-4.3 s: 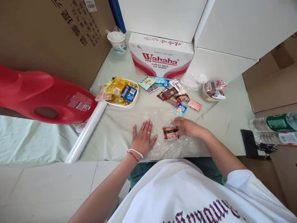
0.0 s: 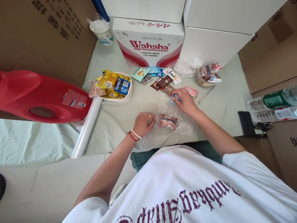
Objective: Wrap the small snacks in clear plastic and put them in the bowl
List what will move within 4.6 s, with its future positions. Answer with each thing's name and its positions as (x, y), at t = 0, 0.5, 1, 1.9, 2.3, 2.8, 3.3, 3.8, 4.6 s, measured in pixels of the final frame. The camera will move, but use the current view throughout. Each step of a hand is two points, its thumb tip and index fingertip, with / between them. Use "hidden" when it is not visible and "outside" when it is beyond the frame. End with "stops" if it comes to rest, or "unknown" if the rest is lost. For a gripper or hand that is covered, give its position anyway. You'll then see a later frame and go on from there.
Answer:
orange-brown snack packet: (167, 124) (167, 124) (167, 125) (164, 124) (167, 123) (168, 124) (161, 120) (165, 121) (162, 121)
orange-brown snack packet: (168, 121) (167, 122) (167, 122) (165, 122) (167, 120) (167, 121) (161, 118) stops
clear plastic wrap piece: (171, 119) (166, 120) (164, 120) (164, 118) (166, 117) (166, 120) (161, 118) (167, 120) (163, 120)
left hand: (155, 118)/(155, 119) (159, 109)/(157, 115) (140, 114)/(140, 117) (134, 115)/(136, 112) (164, 125)/(167, 121) (164, 125)/(166, 122) (146, 118)/(137, 113) (160, 122)/(163, 120) (164, 129)/(167, 121)
right hand: (172, 98)/(169, 95) (166, 121)/(165, 123) (167, 117)/(165, 120) (164, 116)/(164, 118) (168, 107)/(167, 107) (167, 113)/(163, 113) (166, 128)/(156, 124) (165, 129)/(157, 127) (170, 120)/(169, 120)

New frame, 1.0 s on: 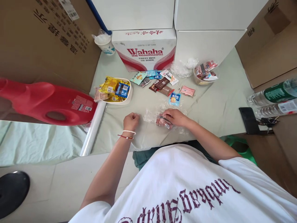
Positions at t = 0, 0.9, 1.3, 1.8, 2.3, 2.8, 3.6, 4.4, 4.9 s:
orange-brown snack packet: (164, 123) (162, 123) (164, 122) (164, 123) (158, 119) (162, 120) (159, 120) (156, 114) (175, 122)
orange-brown snack packet: (164, 121) (162, 121) (165, 119) (165, 120) (159, 117) (162, 118) (160, 118) (157, 113) (174, 120)
clear plastic wrap piece: (161, 119) (161, 117) (164, 116) (163, 119) (159, 118) (164, 119) (161, 119) (157, 113) (174, 121)
left hand: (140, 114)/(139, 118) (133, 116)/(135, 113) (162, 124)/(165, 120) (162, 125)/(164, 121) (145, 118)/(137, 114) (158, 121)/(160, 119) (162, 128)/(165, 121) (147, 133)/(149, 130) (173, 125)/(170, 120)
right hand: (164, 116)/(163, 119) (162, 115)/(162, 117) (165, 106)/(164, 107) (164, 113)/(161, 112) (165, 128)/(155, 124) (163, 128)/(155, 126) (167, 119)/(167, 119) (159, 117)/(156, 113) (175, 123)/(172, 116)

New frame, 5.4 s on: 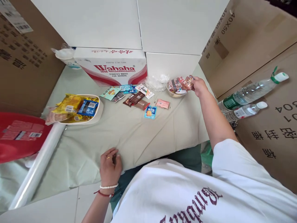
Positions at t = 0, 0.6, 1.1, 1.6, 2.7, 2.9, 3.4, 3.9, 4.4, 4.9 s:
orange-brown snack packet: (187, 84) (183, 83) (178, 83) (183, 82) stops
orange-brown snack packet: (187, 82) (183, 82) (178, 81) (183, 81) stops
clear plastic wrap piece: (187, 83) (183, 83) (178, 82) (183, 81) stops
clear plastic wrap piece: hidden hidden hidden (150, 87) (149, 133) (148, 134) (148, 140) (141, 140) (137, 142) (144, 139)
left hand: (119, 154)/(119, 150) (122, 155)/(123, 150) (121, 155)/(123, 150) (123, 156)/(125, 150) (142, 140)/(142, 142) (134, 142)/(133, 144) (141, 149)/(137, 140) (128, 145)/(132, 142) (118, 146)/(125, 139) (116, 144)/(124, 139)
right hand: (189, 76)/(186, 76) (189, 78)/(188, 77) (175, 82)/(182, 76) (149, 93)/(147, 93) (155, 138)/(157, 134) (161, 137)/(163, 134) (154, 141)/(155, 133) (149, 140)/(151, 131) (152, 134)/(153, 126) (164, 126)/(165, 124)

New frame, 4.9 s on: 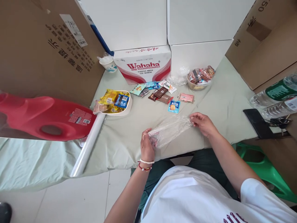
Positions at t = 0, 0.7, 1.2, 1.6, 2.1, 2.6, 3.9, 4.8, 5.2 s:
clear plastic wrap piece: (169, 130) (165, 138) (171, 130) (174, 128) (176, 130) (174, 131) stops
mint green snack packet: (138, 89) (138, 89) (138, 89) (138, 89) (138, 89) (138, 89) (138, 89) (179, 103) (193, 112)
dark brown snack packet with white logo: (144, 93) (144, 93) (144, 93) (144, 93) (144, 93) (144, 93) (144, 93) (188, 106) (207, 112)
left hand: (145, 131)/(151, 129) (153, 128)/(158, 132) (155, 125)/(155, 131) (156, 130)/(157, 130) (155, 130)/(160, 127) (161, 131)/(161, 123) (160, 132)/(158, 119) stops
right hand: (190, 117)/(191, 117) (167, 134)/(162, 136) (187, 134)/(181, 133) (192, 131)/(188, 131) (201, 133)/(195, 133) (191, 125)/(185, 124) (164, 101)/(163, 104) (187, 103)/(185, 102) (211, 111)/(212, 114)

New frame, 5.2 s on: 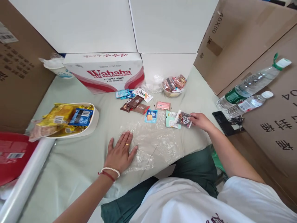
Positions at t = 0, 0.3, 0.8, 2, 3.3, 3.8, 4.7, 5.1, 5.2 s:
clear plastic wrap piece: (153, 142) (153, 142) (153, 142) (153, 142) (153, 142) (141, 150) (140, 140) stops
mint green snack packet: (172, 120) (172, 120) (172, 120) (167, 118) (139, 148) (141, 147) (141, 147) (142, 149) (137, 148)
dark brown snack packet with white logo: (184, 120) (179, 114) (173, 119) (173, 115) (141, 142) (141, 141) (141, 141) (139, 143) (137, 142)
left hand: (135, 147)/(133, 133) (135, 147)/(133, 133) (135, 147)/(133, 133) (130, 154)/(127, 139) (123, 151)/(124, 138) (111, 164)/(125, 147) (115, 147)/(116, 149) (121, 147)/(116, 143) (118, 148)/(117, 146)
right hand: (187, 118)/(188, 121) (180, 117)/(184, 118) (177, 118)/(180, 122) (174, 114)/(176, 111) (149, 154)/(147, 150) (154, 150)/(150, 153) (138, 126)/(138, 117) (135, 143)/(130, 142) (140, 149)/(131, 149)

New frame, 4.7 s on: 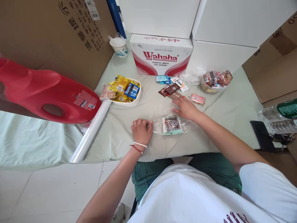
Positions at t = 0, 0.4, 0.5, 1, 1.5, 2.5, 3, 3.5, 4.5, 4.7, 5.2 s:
clear plastic wrap piece: (170, 124) (168, 125) (169, 124) (176, 124) (177, 126) (171, 122) (191, 107) (200, 95) (219, 70) stops
mint green snack packet: (172, 129) (172, 131) (168, 129) (173, 123) (173, 127) (172, 122) (192, 106) (201, 94) (219, 70) stops
clear plastic wrap piece: hidden hidden hidden hidden hidden hidden hidden (196, 71) (187, 72) (197, 72) (203, 102)
left hand: (151, 122)/(150, 124) (154, 124)/(151, 120) (153, 123)/(151, 122) (173, 128)/(175, 126) (174, 136)/(174, 126) (159, 140)/(161, 135) (156, 143)/(160, 135) (156, 142)/(160, 134) (156, 143)/(160, 135) (155, 143)/(160, 136) (156, 143)/(159, 139)
right hand: (173, 110)/(173, 103) (168, 124)/(163, 122) (171, 130)/(163, 128) (175, 138)/(168, 133) (193, 117)/(198, 113) (161, 131)/(166, 121) (201, 103)/(193, 98) unknown

